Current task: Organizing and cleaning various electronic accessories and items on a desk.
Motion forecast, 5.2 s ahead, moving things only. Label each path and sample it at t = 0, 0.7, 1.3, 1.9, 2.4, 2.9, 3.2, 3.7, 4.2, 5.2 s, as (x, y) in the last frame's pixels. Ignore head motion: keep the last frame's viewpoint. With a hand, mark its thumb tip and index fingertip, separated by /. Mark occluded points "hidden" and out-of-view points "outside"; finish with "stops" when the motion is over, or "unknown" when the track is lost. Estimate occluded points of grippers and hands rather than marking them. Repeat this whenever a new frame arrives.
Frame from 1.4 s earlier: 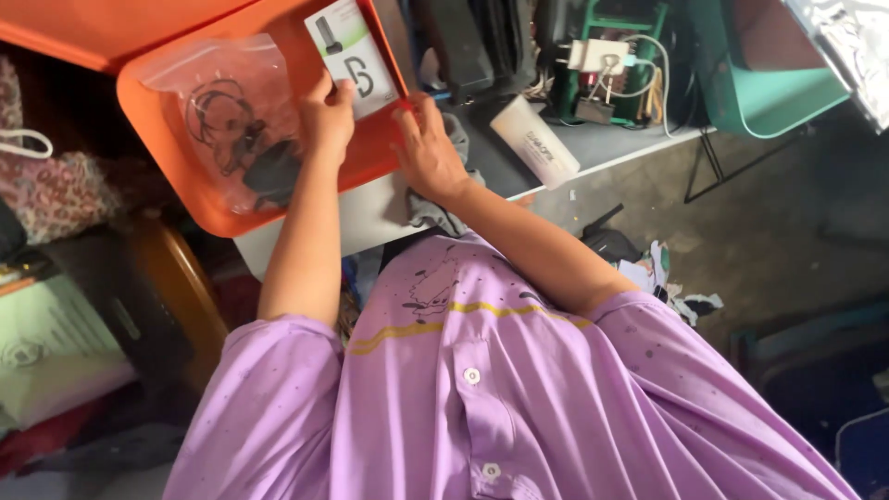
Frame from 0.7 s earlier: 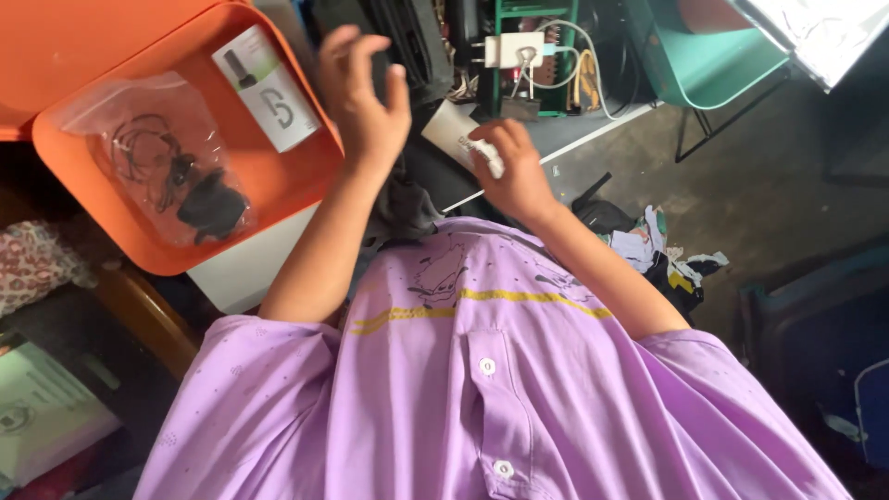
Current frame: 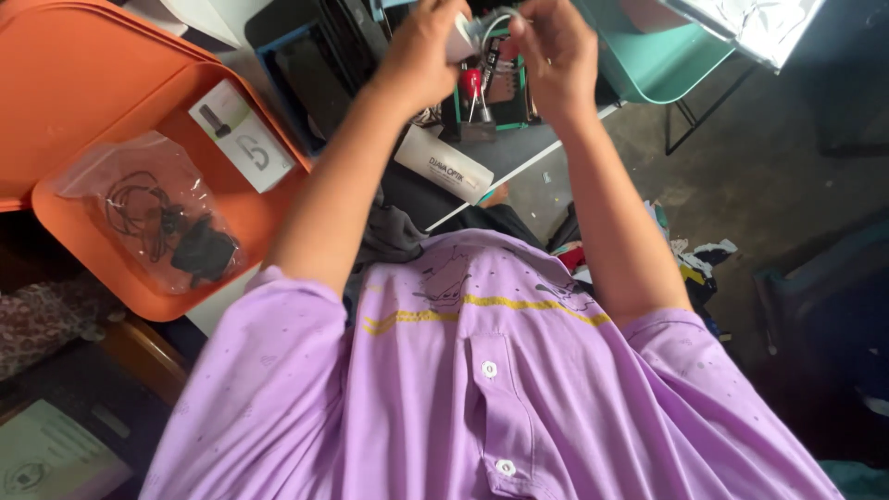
white charger plug: (461, 37) (313, 101) (382, 166) (371, 180) (381, 175) (337, 150) (305, 132) (162, 141) (248, 155) (345, 170)
white USB cable: (497, 22) (494, 53) (491, 84) (422, 116) (438, 125) (466, 50) (364, 79) (257, 41) (279, 52) (424, 142)
round yellow and black pouch: (558, 66) (558, 66) (558, 66) (558, 66) (558, 66) (558, 66) (558, 66) (558, 66) (558, 66) (562, 102)
left hand: (453, 64)/(467, 16) (355, 109)/(318, 82) (422, 163)/(411, 150) (397, 161)/(399, 157) (411, 166)/(421, 169) (316, 68)/(338, 48) (215, 76)/(245, 41) outside/(5, 34) outside (311, 101)/(330, 111)

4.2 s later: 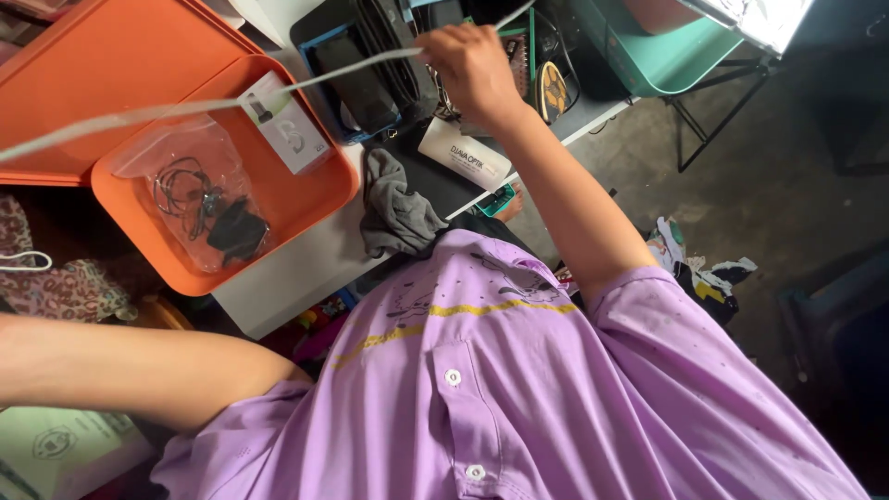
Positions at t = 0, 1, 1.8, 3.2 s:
white charger plug: (255, 183) (349, 194) (392, 206) (226, 299)
white USB cable: (285, 89) (424, 164) (447, 183) (335, 215)
round yellow and black pouch: (550, 92) (558, 119) (494, 46) (494, 46)
left hand: outside (315, 131)/(333, 139) (391, 148)/(407, 156) (139, 252)/(218, 230)
right hand: (424, 56)/(424, 46) (538, 128)/(582, 93) (439, 126)/(454, 102) (469, 160)/(482, 159)

